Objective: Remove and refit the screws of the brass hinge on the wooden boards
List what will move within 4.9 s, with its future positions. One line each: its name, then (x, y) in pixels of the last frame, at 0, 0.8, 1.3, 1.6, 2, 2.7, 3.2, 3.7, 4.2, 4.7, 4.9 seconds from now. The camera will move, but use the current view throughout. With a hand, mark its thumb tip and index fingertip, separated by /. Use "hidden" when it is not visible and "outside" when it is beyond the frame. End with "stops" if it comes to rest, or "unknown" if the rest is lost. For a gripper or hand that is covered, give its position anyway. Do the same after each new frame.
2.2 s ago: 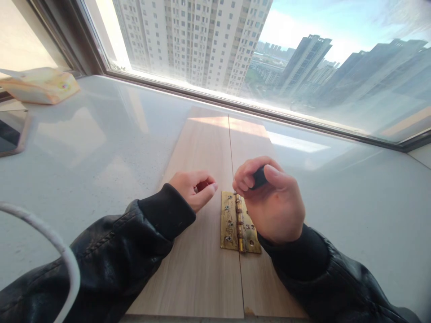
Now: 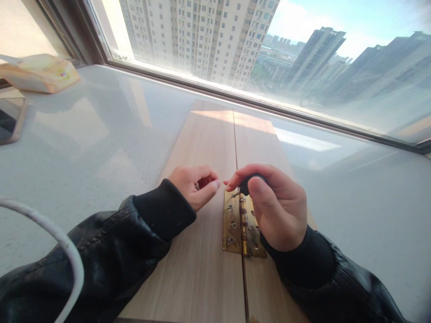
black-handled screwdriver: (246, 187) (247, 196) (249, 193) (256, 204) (249, 189) (242, 197) (246, 191) stops
right hand: (249, 181)/(236, 175) (246, 194)/(249, 191) (249, 183)/(238, 193) (225, 202)/(252, 220) (252, 185)/(251, 181) (258, 186)/(221, 198) (255, 192)/(246, 180) (255, 191)/(229, 188) (266, 173)/(234, 195) (257, 189)/(249, 174) (262, 180)/(238, 183)

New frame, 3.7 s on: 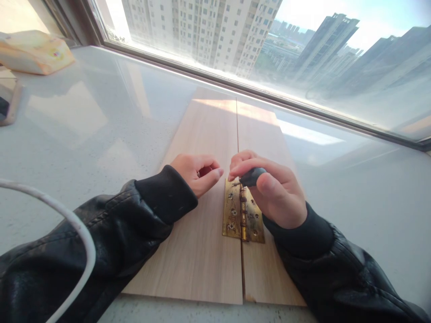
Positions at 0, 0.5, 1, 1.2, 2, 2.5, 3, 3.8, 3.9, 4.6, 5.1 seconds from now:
black-handled screwdriver: (250, 179) (254, 176) (251, 175) (252, 176) (250, 178) (254, 175) (265, 173) (256, 171) (256, 171) (251, 178) (253, 176)
right hand: (259, 176)/(231, 174) (271, 159)/(237, 180) (261, 174)/(253, 160) (266, 165)/(241, 169) (266, 162)/(236, 173) (270, 166)/(251, 156) (284, 164)/(246, 180) (270, 167)/(243, 164) (268, 168)/(249, 165) (265, 179)/(227, 177) (283, 157)/(237, 184)

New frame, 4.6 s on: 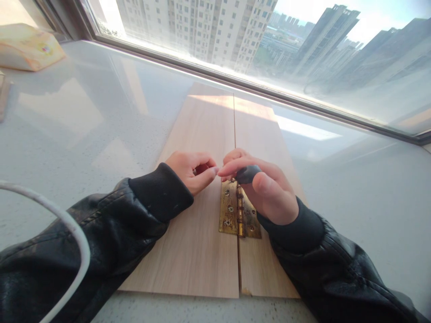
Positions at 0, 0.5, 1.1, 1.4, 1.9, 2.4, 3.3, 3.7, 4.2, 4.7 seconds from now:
black-handled screwdriver: (246, 175) (248, 173) (252, 171) (255, 167) (253, 168) (251, 172) (258, 171) (253, 171) (254, 172) (272, 185)
right hand: (259, 176)/(222, 174) (278, 153)/(232, 181) (278, 161)/(243, 162) (287, 150)/(236, 171) (260, 170)/(244, 165) (276, 151)/(233, 170) (294, 142)/(242, 175) (267, 174)/(236, 168) (276, 150)/(237, 177) (302, 138)/(257, 180)

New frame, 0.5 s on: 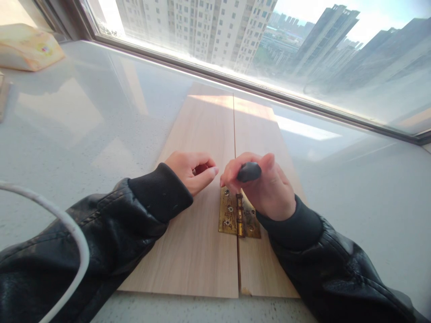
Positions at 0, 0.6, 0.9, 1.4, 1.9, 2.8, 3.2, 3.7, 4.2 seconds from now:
black-handled screwdriver: (248, 172) (251, 171) (254, 167) (253, 168) (250, 171) (257, 170) (252, 170) (253, 171) (272, 185)
right hand: (277, 152)/(232, 181) (277, 160)/(242, 161) (287, 150)/(236, 171) (259, 169)/(244, 164) (275, 150)/(232, 170) (293, 141)/(241, 175) (267, 173)/(236, 167) (276, 149)/(237, 177) (301, 137)/(256, 179)

